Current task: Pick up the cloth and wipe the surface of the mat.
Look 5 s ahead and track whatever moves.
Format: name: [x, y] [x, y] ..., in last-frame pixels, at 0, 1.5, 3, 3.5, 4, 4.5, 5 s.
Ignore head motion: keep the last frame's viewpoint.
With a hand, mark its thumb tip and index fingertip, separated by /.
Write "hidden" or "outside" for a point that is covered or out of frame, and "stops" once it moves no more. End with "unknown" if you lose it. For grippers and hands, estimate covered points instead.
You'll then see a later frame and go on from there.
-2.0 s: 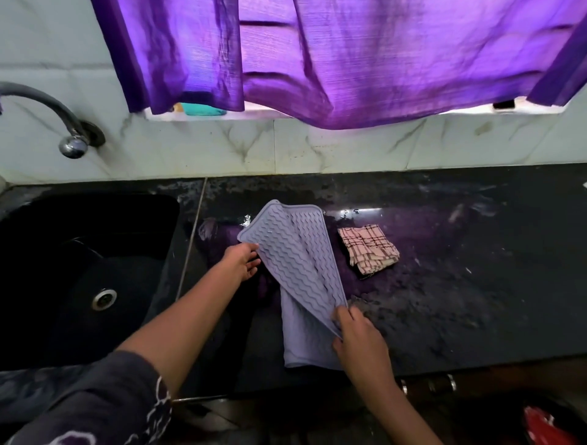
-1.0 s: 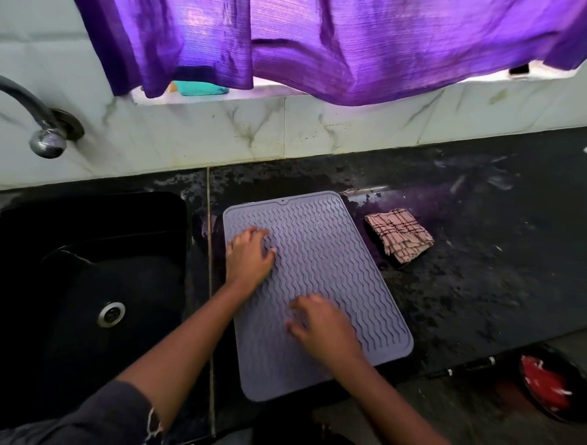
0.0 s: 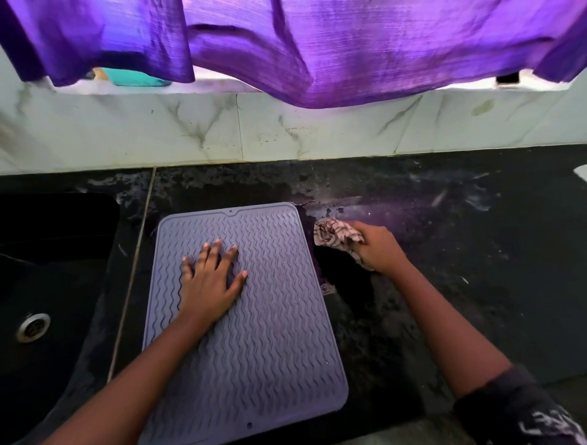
pink checked cloth: [341, 239] [279, 201] [277, 215] [275, 214] [274, 244] [279, 228] [274, 224]
left hand: [244, 270]/[231, 242] [248, 225]/[237, 206] [243, 223]/[232, 202] [240, 222]/[224, 203] stops
right hand: [345, 237]/[343, 222] [277, 213]/[278, 184] [271, 227]/[270, 205] [248, 229]/[262, 205] [278, 247]/[274, 236] [258, 240]/[268, 220] [263, 233]/[271, 214]

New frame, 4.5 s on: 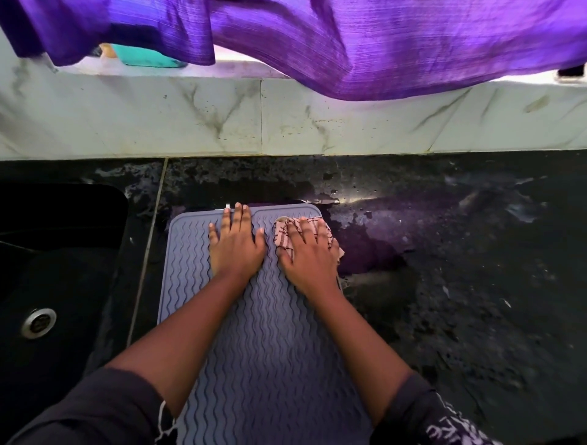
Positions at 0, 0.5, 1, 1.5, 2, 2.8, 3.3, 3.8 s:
pink checked cloth: [303, 235] [298, 232] [302, 246] [312, 283] [306, 239] [315, 299] [310, 294] [302, 265]
left hand: [258, 227]/[240, 203] [259, 227]/[240, 203] [258, 227]/[240, 203] [258, 227]/[240, 203] [265, 242]/[249, 216] stops
right hand: [279, 248]/[290, 224] [285, 241]/[294, 220] [291, 258]/[296, 236] [302, 308]/[303, 279] [300, 234]/[302, 228] [304, 320]/[308, 299] [298, 318]/[304, 294] [284, 278]/[294, 251]

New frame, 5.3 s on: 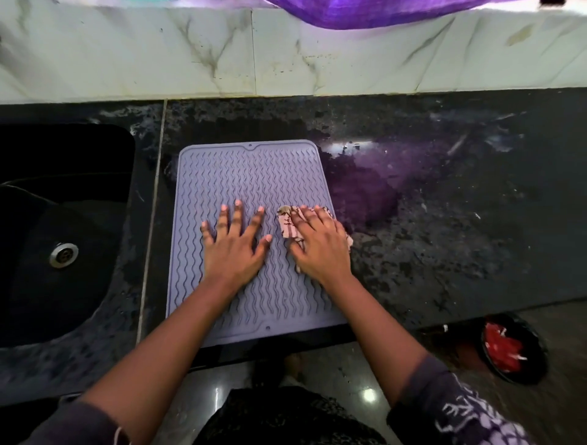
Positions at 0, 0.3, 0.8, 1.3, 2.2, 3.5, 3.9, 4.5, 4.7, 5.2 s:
pink checked cloth: [303, 224] [315, 283] [311, 270] [312, 262] [333, 284] [327, 326] [323, 272] [286, 337] [344, 328] [342, 322]
right hand: [292, 241]/[297, 215] [302, 306]/[306, 280] [298, 291]/[305, 264] [297, 277]/[303, 246] [326, 296]/[334, 271] [314, 348]/[315, 326] [320, 285]/[318, 259] [269, 367]/[268, 335] [335, 336]/[337, 311] [339, 331]/[340, 303]

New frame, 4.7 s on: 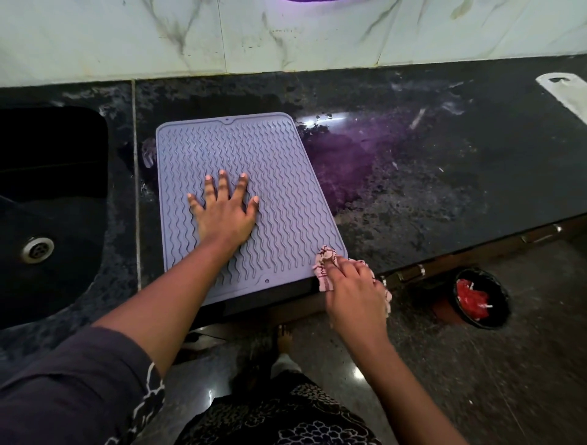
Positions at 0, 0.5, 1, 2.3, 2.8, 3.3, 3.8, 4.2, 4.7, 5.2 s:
pink checked cloth: [338, 272] [335, 267] [251, 120] [246, 128] [251, 138] [249, 139] [248, 135] [245, 140] [249, 169] [247, 142]
left hand: [256, 195]/[241, 171] [256, 195]/[242, 170] [209, 142]/[201, 130] [206, 136]/[195, 118] stops
right hand: [330, 278]/[329, 258] [333, 273]/[330, 252] [250, 116]/[248, 105] [233, 131]/[240, 115] [245, 133]/[249, 127] [244, 138]/[247, 128] [238, 130]/[251, 122] [225, 149]/[237, 115] [239, 159]/[249, 147] [231, 143]/[247, 130]

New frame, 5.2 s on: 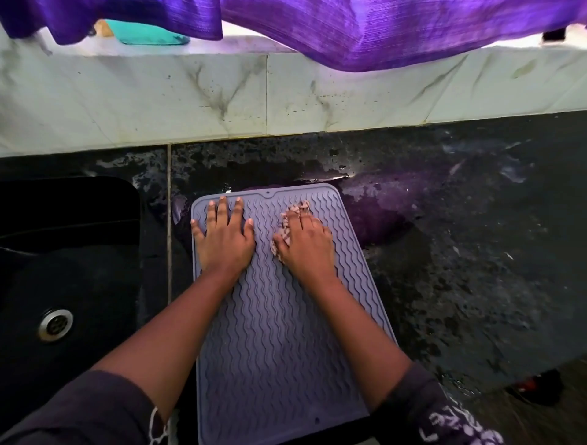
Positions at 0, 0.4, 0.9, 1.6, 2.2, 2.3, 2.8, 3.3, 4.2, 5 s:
pink checked cloth: [292, 228] [289, 234] [303, 303] [299, 305] [296, 279] [299, 279] [325, 371] [310, 319] [307, 327] [311, 345]
left hand: [247, 218]/[235, 196] [248, 219]/[236, 197] [248, 219]/[236, 197] [248, 219]/[237, 197] [267, 297]/[258, 260] [267, 292]/[259, 257] stops
right hand: [276, 231]/[292, 211] [280, 227]/[290, 211] [287, 311]/[292, 289] [290, 311]/[297, 283] [277, 287]/[296, 261] [284, 287]/[296, 265] [308, 365]/[302, 335] [284, 335]/[308, 294] [305, 351]/[298, 312] [311, 369]/[301, 329]

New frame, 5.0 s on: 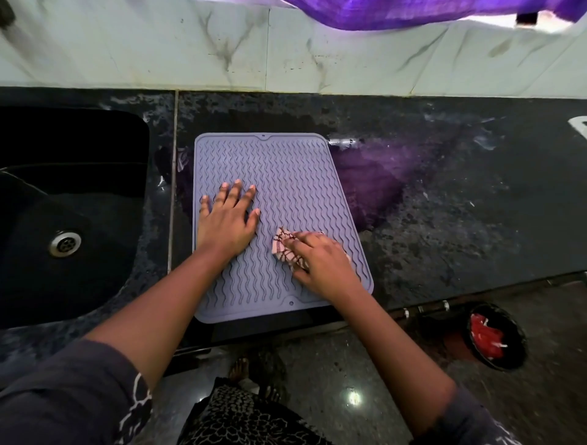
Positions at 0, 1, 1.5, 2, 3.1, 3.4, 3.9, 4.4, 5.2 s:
pink checked cloth: [292, 248] [308, 298] [305, 297] [304, 280] [239, 158] [247, 167] [240, 148] [234, 116] [227, 60]
left hand: [256, 207]/[250, 181] [256, 207]/[249, 182] [255, 207]/[249, 181] [256, 206]/[250, 180] [209, 141]/[217, 126] [211, 142]/[219, 128] [214, 138]/[219, 125] [235, 87]/[254, 70] [178, 37]/[203, 42]
right hand: [290, 266]/[285, 235] [306, 305]/[299, 282] [310, 309]/[301, 287] [299, 282]/[290, 258] [242, 157]/[238, 144] [247, 141]/[264, 153] [243, 127]/[248, 128] [233, 81]/[231, 78] [292, 47]/[292, 25]

